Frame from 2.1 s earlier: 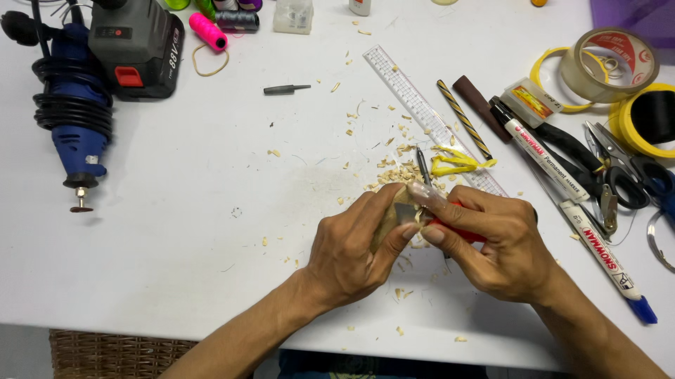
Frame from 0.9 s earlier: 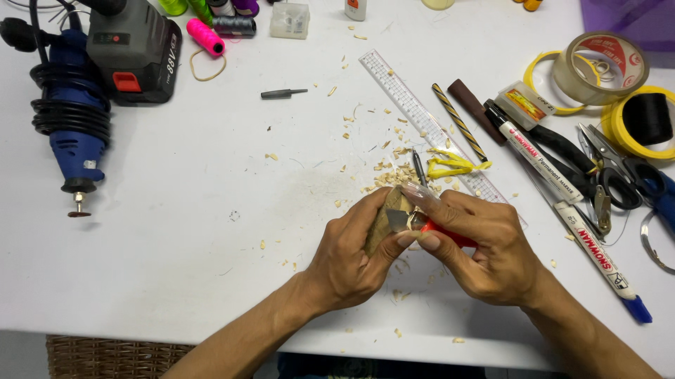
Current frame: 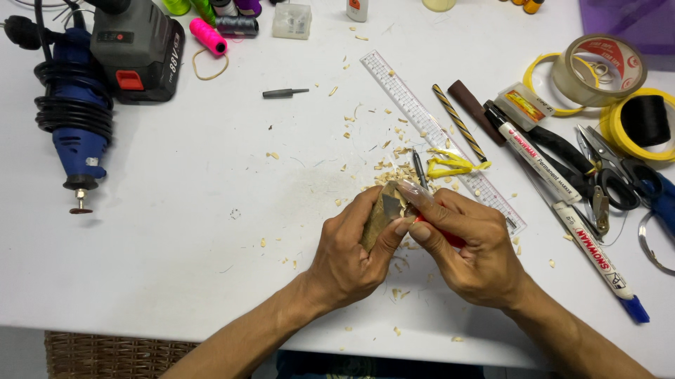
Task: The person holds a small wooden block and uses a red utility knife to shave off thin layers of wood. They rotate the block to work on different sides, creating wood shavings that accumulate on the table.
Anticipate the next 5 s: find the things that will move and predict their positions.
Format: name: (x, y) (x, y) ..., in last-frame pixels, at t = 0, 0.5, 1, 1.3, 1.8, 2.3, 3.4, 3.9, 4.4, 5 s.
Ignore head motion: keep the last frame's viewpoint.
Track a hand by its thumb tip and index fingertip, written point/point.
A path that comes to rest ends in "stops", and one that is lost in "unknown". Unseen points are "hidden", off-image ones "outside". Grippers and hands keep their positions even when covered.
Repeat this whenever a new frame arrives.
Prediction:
small wooden block: (380, 217) (388, 205) (391, 209) (388, 215) (384, 218) (384, 208) (382, 218) (388, 207) (386, 214) (380, 217)
red utility knife: (430, 224) (444, 193) (436, 219) (438, 225) (433, 226) (434, 205) (437, 228) (448, 207) (438, 224) (437, 221)
left hand: (403, 223)/(397, 194) (410, 225)/(400, 184) (406, 231)/(415, 193) (410, 232)/(415, 183) (408, 227)/(405, 197) (409, 214)/(398, 185) (408, 229)/(402, 194) (411, 224)/(404, 182) (411, 228)/(412, 196) (409, 222)/(402, 204)
right hand: (412, 230)/(405, 188) (448, 183)/(454, 219) (424, 228)/(419, 173) (424, 235)/(414, 182) (420, 234)/(410, 187) (425, 206)/(405, 170) (423, 232)/(411, 189) (442, 216)/(435, 156) (422, 234)/(413, 183) (419, 226)/(406, 184)

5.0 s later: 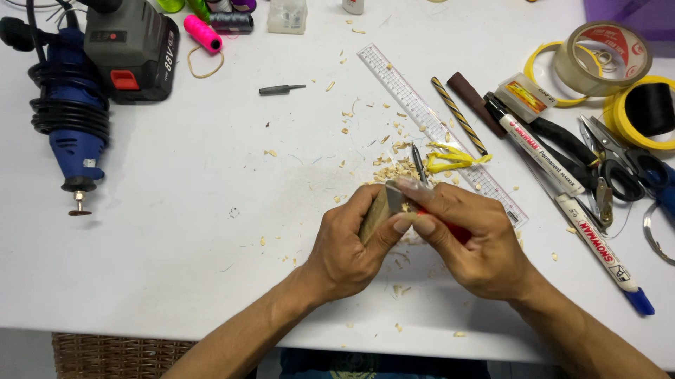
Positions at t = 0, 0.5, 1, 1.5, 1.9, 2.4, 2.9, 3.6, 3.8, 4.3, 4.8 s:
red utility knife: (435, 218) (438, 217) (435, 222) (435, 187) (437, 215) stops
left hand: (406, 219)/(399, 201) (412, 234)/(397, 169) (404, 227)/(392, 185) (401, 217)/(391, 177) (406, 228)/(396, 176) (404, 224)/(394, 191) (411, 233)/(393, 169) (403, 224)/(392, 184) (405, 224)/(392, 182) (407, 224)/(394, 179) (405, 227)/(390, 187)
right hand: (417, 223)/(403, 180) (425, 228)/(413, 175) (422, 230)/(411, 187) (432, 193)/(415, 155) (426, 227)/(414, 174) (425, 227)/(409, 190) (426, 228)/(418, 168) (419, 228)/(408, 186) (420, 228)/(408, 187) (421, 230)/(410, 183) (420, 230)/(409, 188)

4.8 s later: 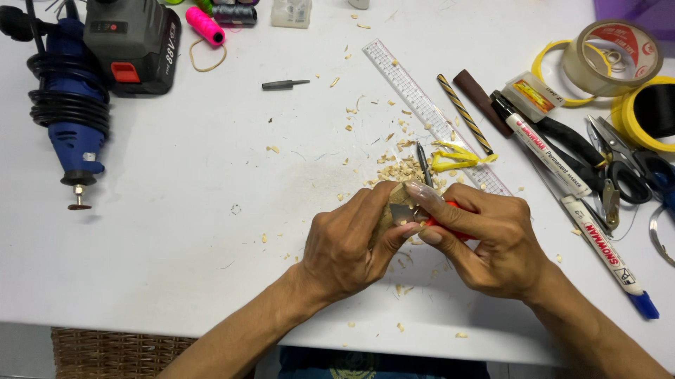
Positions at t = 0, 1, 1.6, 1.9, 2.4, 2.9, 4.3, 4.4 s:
small wooden block: (388, 214) (382, 221) (386, 228) (371, 241) (375, 250) (384, 234) (388, 221) (388, 221)
red utility knife: (441, 219) (463, 181) (460, 195) (462, 188) (465, 222) (486, 209) (488, 215) (489, 215)
left hand: (412, 227)/(397, 186) (411, 232)/(414, 217) (402, 245)/(432, 213) (387, 227)/(429, 223) (357, 165)/(423, 234) (375, 175)/(416, 223) (389, 236)/(405, 216) (390, 238)/(404, 219)
right hand: (426, 230)/(415, 188) (473, 181)/(440, 183) (462, 203)/(435, 156) (468, 193)/(445, 148) (421, 240)/(420, 165) (441, 213)/(436, 152) (434, 235)/(434, 157) (436, 237)/(434, 157)

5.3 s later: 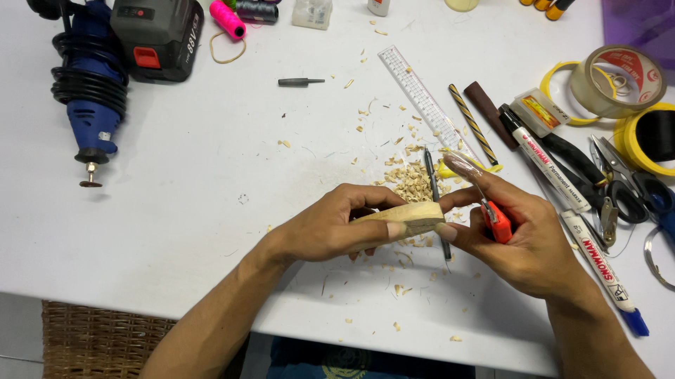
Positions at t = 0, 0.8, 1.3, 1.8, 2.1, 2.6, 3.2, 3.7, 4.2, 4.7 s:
small wooden block: (399, 219) (389, 230) (396, 235) (384, 214) (384, 209) (402, 183) (426, 246) (411, 215) (396, 217) (404, 222)
red utility knife: (496, 219) (494, 213) (496, 209) (495, 206) (504, 208) (494, 216) (508, 204) (509, 209) (485, 203) (478, 200)
left hand: (402, 229)/(417, 221) (363, 160)/(424, 214) (402, 213)/(426, 204) (397, 196)/(403, 158) (380, 177)/(399, 159) (380, 181)/(373, 130) (444, 276)/(438, 201) (432, 233)/(418, 183) (424, 217)/(395, 181) (431, 223)/(406, 183)
right hand: (443, 237)/(448, 160) (448, 221)/(451, 157) (451, 213)/(452, 150) (454, 209)/(455, 147) (460, 209)/(454, 155) (450, 223)/(440, 162) (461, 206)/(462, 143) (516, 183)/(471, 142) (490, 184)/(453, 153) (486, 190)/(453, 150)

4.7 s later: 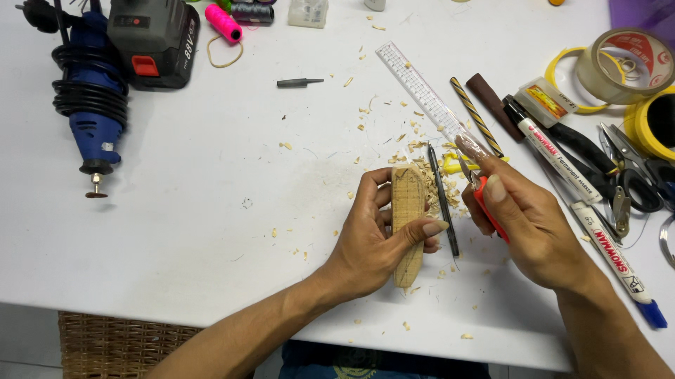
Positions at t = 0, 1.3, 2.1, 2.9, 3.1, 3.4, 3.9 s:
red utility knife: (484, 196) (455, 221) (460, 222) (465, 226) stops
left hand: (436, 221)/(409, 181) (440, 241)/(434, 172) (427, 234)/(415, 164) (427, 236)/(416, 167) (426, 235)/(417, 169) (425, 232)/(415, 171) (424, 233)/(412, 174)
right hand: (492, 186)/(456, 145) (444, 236)/(437, 174) (444, 234)/(442, 169) (439, 234)/(444, 170) (440, 234)/(440, 173) (438, 231)/(438, 177) (439, 229)/(438, 183)

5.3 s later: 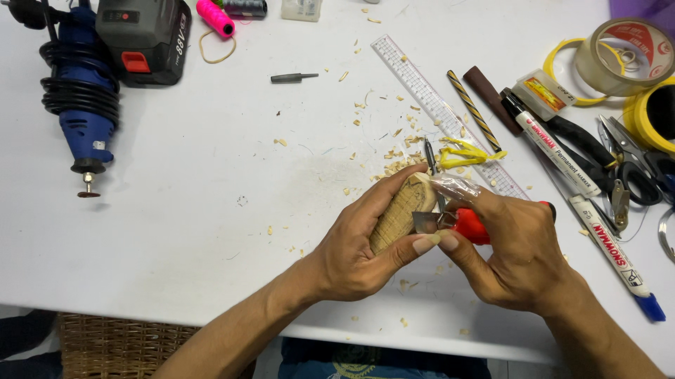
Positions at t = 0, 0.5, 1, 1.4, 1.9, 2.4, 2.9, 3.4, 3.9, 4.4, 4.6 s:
left hand: (426, 238)/(422, 165) (426, 241)/(422, 173) (426, 238)/(417, 178) (423, 233)/(416, 181) (423, 227)/(418, 182) (433, 227)/(429, 193) (422, 225)/(419, 162) (426, 236)/(414, 160) (423, 238)/(414, 166) (430, 241)/(422, 172) (427, 241)/(419, 167)
right hand: (445, 237)/(452, 195) (443, 241)/(455, 199) (436, 237)/(454, 194) (431, 234)/(444, 190) (431, 228)/(441, 188) (438, 214)/(445, 186) (452, 221)/(451, 172) (439, 231)/(440, 182) (437, 238)/(441, 184) (439, 241)/(444, 191) (440, 239)/(447, 195)

